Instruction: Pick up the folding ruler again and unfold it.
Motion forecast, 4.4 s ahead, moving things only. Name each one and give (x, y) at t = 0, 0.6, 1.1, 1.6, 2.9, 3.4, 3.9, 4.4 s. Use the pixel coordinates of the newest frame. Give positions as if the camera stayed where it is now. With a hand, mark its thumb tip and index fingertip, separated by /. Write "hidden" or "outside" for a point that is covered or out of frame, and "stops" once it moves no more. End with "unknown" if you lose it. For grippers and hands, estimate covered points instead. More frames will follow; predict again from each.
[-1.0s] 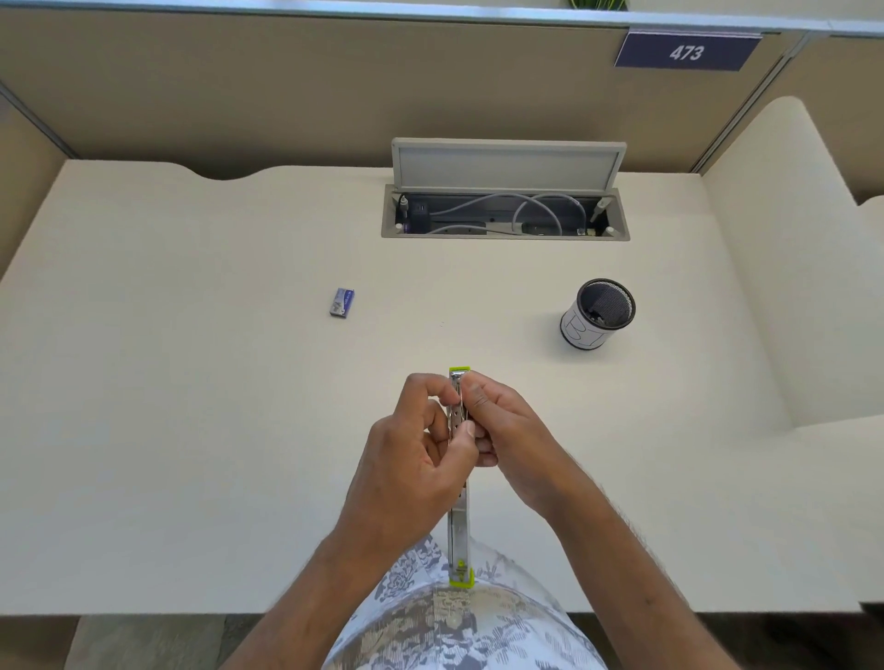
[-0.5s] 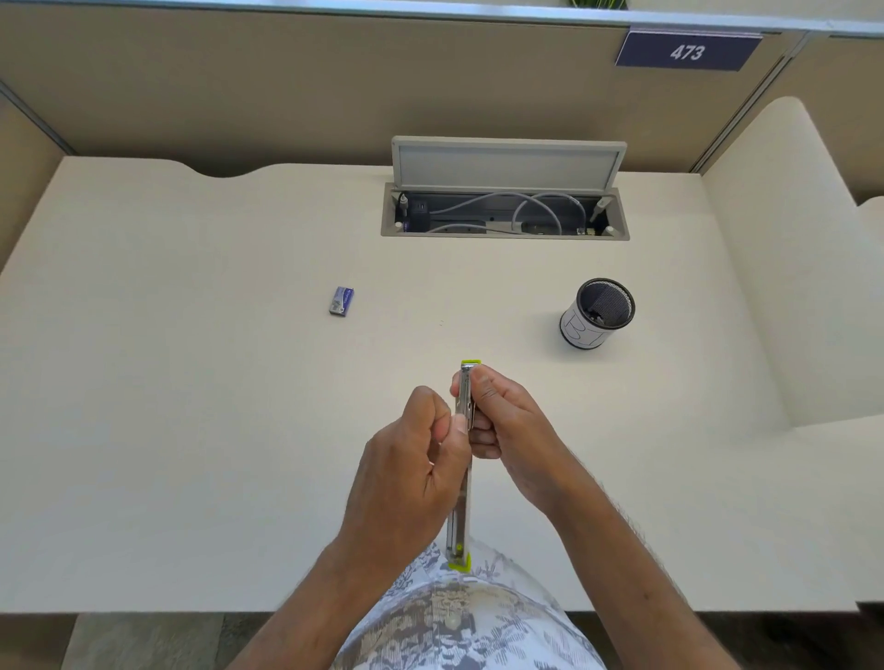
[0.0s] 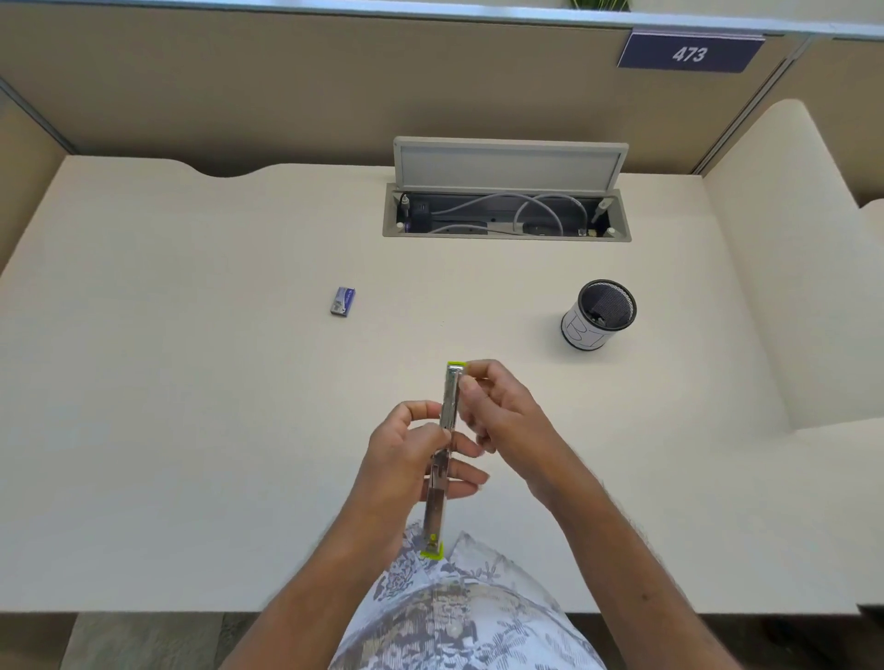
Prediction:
left hand: (447, 433)/(448, 417) (436, 433)/(449, 419) (441, 427)/(452, 413) (445, 414)/(454, 409) (445, 423)/(457, 408) stops
right hand: (464, 382)/(452, 386) (474, 390)/(451, 378) (457, 395)/(450, 380) (457, 405)/(440, 394) (447, 399)/(447, 381) (446, 412)/(449, 399) (445, 403)/(448, 396) (450, 402)/(461, 358)

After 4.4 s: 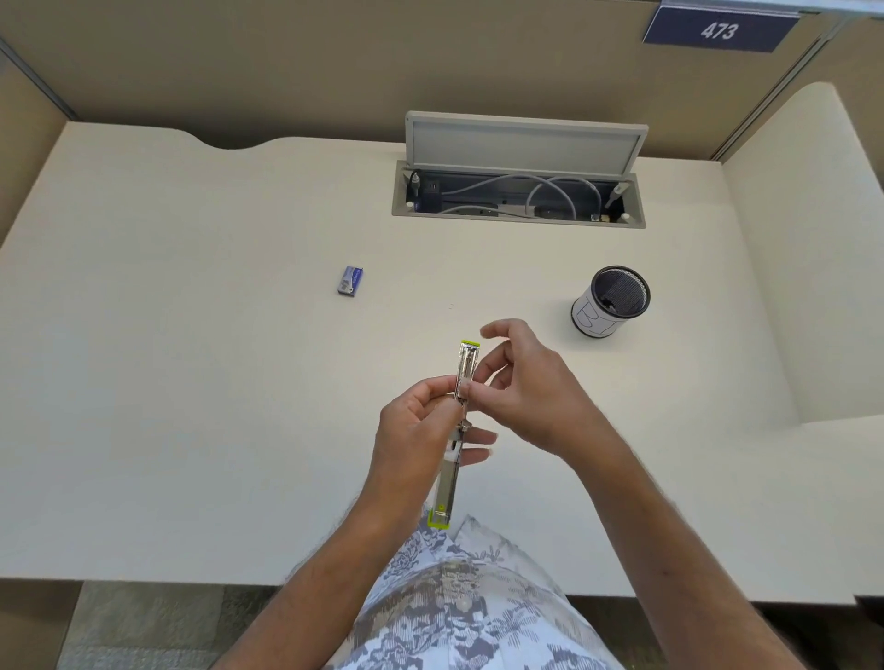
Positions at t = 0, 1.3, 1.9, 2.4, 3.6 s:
metal folding tool with lime-green tips (stapler-like): (456, 434) (456, 445) (487, 395) (467, 374) (442, 309)
left hand: (452, 404)/(470, 388) (459, 392)/(462, 400) (485, 450)/(474, 379) (488, 373)/(458, 356) (451, 303)/(428, 308)
right hand: (463, 385)/(475, 341) (468, 367)/(457, 354) (504, 338)/(494, 330) (479, 375)/(455, 342) (479, 400)/(490, 374)

